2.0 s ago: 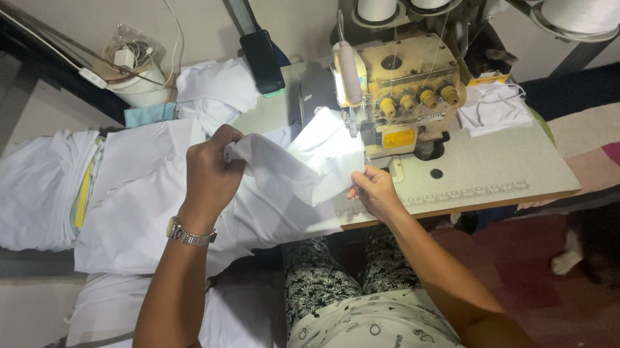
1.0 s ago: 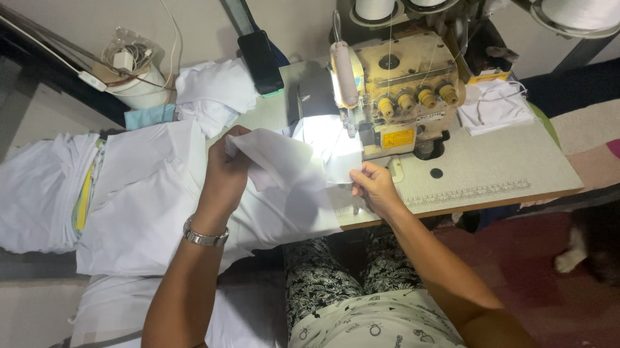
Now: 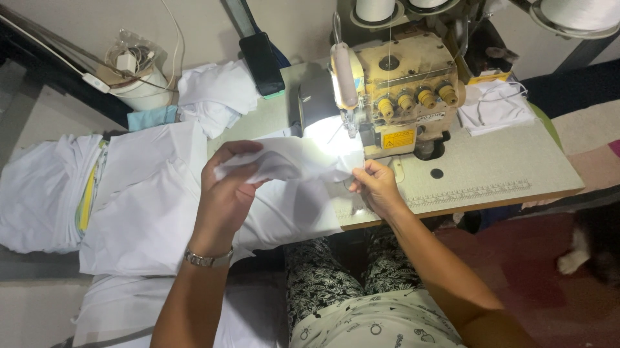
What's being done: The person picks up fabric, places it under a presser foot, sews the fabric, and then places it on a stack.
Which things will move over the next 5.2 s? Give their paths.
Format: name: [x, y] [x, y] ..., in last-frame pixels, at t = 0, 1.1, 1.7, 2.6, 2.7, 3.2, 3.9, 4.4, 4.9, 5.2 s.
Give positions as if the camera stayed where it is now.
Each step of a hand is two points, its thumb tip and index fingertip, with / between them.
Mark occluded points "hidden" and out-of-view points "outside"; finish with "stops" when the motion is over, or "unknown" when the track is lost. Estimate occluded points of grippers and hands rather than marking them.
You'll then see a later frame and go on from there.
left hand: [253, 164]/[253, 144] [252, 171]/[249, 167] [251, 163]/[246, 166] [249, 157]/[246, 159] [247, 158]/[246, 158] [244, 154]/[245, 155] [245, 156]/[248, 158] [248, 162]/[249, 163] [249, 165]/[250, 163] [249, 167]/[250, 164]
right hand: [351, 170]/[354, 174] [352, 167]/[354, 169] [354, 169]/[354, 174] [355, 171]/[355, 174] [354, 172]/[355, 175] [355, 173]/[355, 175] [353, 173]/[354, 174] [353, 166]/[354, 166] [355, 161]/[362, 159] [350, 164]/[351, 155]

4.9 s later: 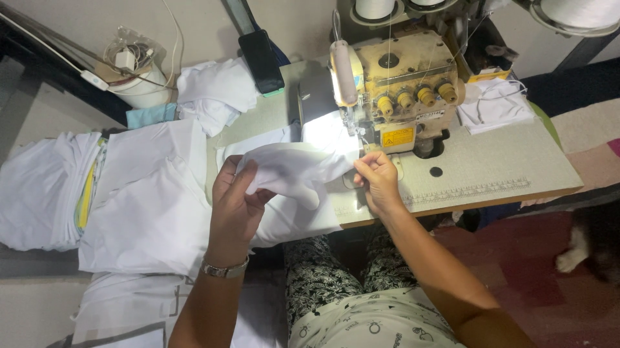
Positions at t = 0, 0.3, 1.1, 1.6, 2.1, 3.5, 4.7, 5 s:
white fabric piece: [300, 164] [298, 164] [288, 156] [284, 166] [301, 210] [377, 220] [242, 284] [155, 229]
left hand: [250, 164]/[250, 162] [250, 167]/[251, 163] [242, 174]/[234, 173] [237, 201]/[231, 202] [276, 251]/[271, 248] [381, 222]/[368, 184] [134, 339]/[132, 329] [48, 207]/[3, 188]
right hand: [356, 161]/[363, 158] [351, 163]/[352, 155] [327, 163]/[328, 138] [318, 164]/[316, 137] [322, 174]/[321, 149] [368, 206]/[359, 192] [323, 208]/[317, 209] [171, 148]/[158, 115]

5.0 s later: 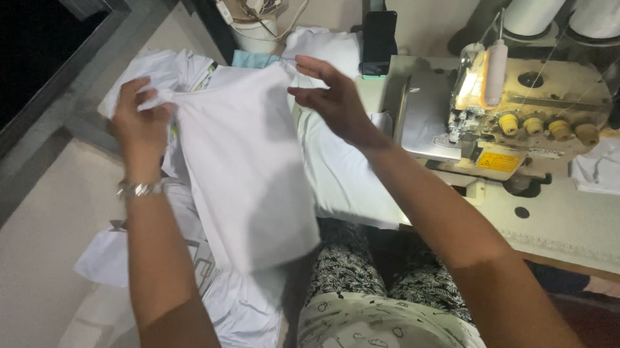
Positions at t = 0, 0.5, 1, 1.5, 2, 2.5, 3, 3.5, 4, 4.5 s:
white fabric piece: [250, 164] [224, 154] stops
white fabric piece: [344, 174] [342, 160] [342, 161] [358, 172] [352, 181] [365, 190] [396, 184] [411, 154] [401, 164] [419, 168]
left hand: [171, 111]/[150, 81] [307, 112]/[305, 107] [312, 112]/[310, 106] [351, 143]/[349, 142] [355, 154]/[343, 159] [369, 155]/[352, 164] [382, 179]/[373, 177] [361, 118]/[363, 89] [422, 121]/[412, 113] [425, 128]/[434, 112]
right hand: [297, 96]/[298, 61] [332, 231]/[325, 228] [379, 223]/[370, 215] [364, 153]/[371, 141] [362, 156]/[361, 154] [372, 178]/[373, 159] [432, 144]/[430, 152] [530, 118]/[549, 116] [426, 175]/[427, 163] [450, 170]/[482, 137]

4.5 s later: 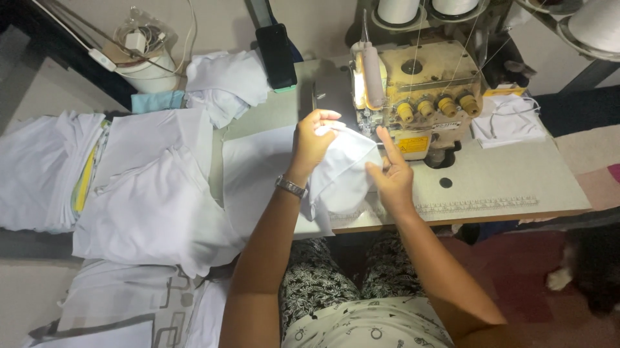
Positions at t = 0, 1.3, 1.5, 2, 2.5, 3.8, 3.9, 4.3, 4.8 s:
white fabric piece: [343, 172] [348, 173] [349, 173] [352, 174] [350, 165] [335, 156] [336, 157] [320, 173] [299, 169]
left hand: [336, 133]/[340, 116] [345, 167]/[358, 155] [353, 168]/[360, 155] [370, 164]/[357, 146] [365, 155]/[357, 131] [314, 187]/[305, 178] [308, 186]/[304, 186] [277, 188]/[267, 168] [236, 150]/[244, 158]
right hand: [369, 167]/[385, 130] [371, 170]/[380, 173] [376, 165]/[388, 162] [386, 161]/[396, 149] [374, 165]/[386, 157] [370, 162]/[373, 171] [370, 163]/[374, 174] [365, 169]/[369, 178] [358, 183]/[360, 182]

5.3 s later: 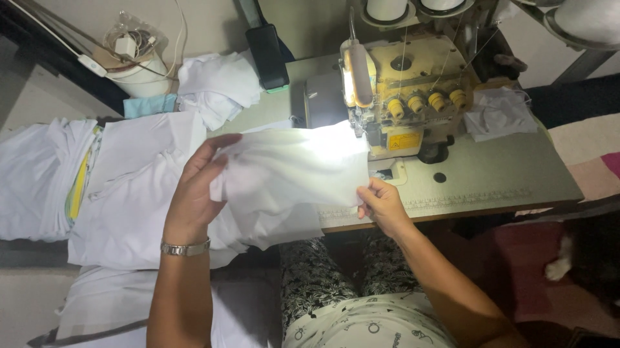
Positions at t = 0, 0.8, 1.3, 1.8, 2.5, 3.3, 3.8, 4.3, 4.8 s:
white fabric piece: [296, 168] [307, 161] [313, 166] [319, 158] [317, 157] [315, 155] [313, 159] stops
left hand: [223, 158]/[229, 136] [260, 145]/[249, 141] [263, 140]/[260, 146] [268, 141]/[266, 147] [265, 138]/[268, 145] [268, 149]/[270, 132] [271, 176]/[266, 141] [271, 183]/[259, 161] [270, 182]/[261, 165]
right hand: [357, 191]/[354, 194] [359, 188]/[356, 191] [361, 184]/[357, 188] [359, 179]/[358, 183] [355, 175]/[358, 179] [356, 176]/[359, 178] [355, 173]/[360, 173] [356, 171]/[357, 173] [359, 173]/[369, 150]

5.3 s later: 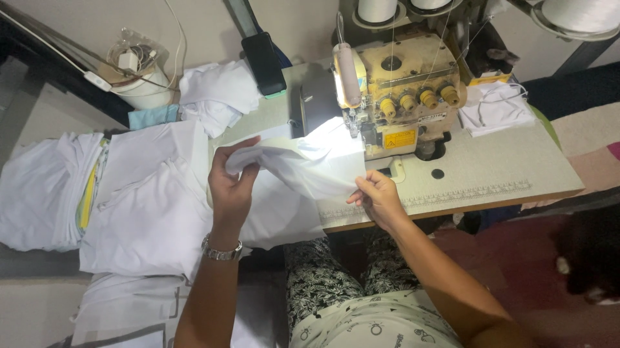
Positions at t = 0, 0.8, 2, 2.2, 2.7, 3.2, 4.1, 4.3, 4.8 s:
white fabric piece: [310, 164] [311, 163] [310, 159] [311, 160] [311, 162] [309, 160] [301, 157] [297, 152] [291, 147]
left hand: [259, 160]/[249, 148] [252, 158]/[246, 158] [267, 157]/[263, 159] [269, 155]/[266, 159] [268, 160]/[267, 159] [267, 161]/[267, 159] [259, 162]/[258, 161] [255, 166]/[251, 165] [254, 166]/[242, 167]
right hand: [357, 181]/[354, 182] [358, 181]/[356, 183] [354, 174]/[356, 175] [354, 173]/[356, 174] [356, 173]/[357, 176] [358, 169]/[357, 172] [342, 176]/[342, 162] [330, 172]/[332, 150] [319, 157]/[320, 138]

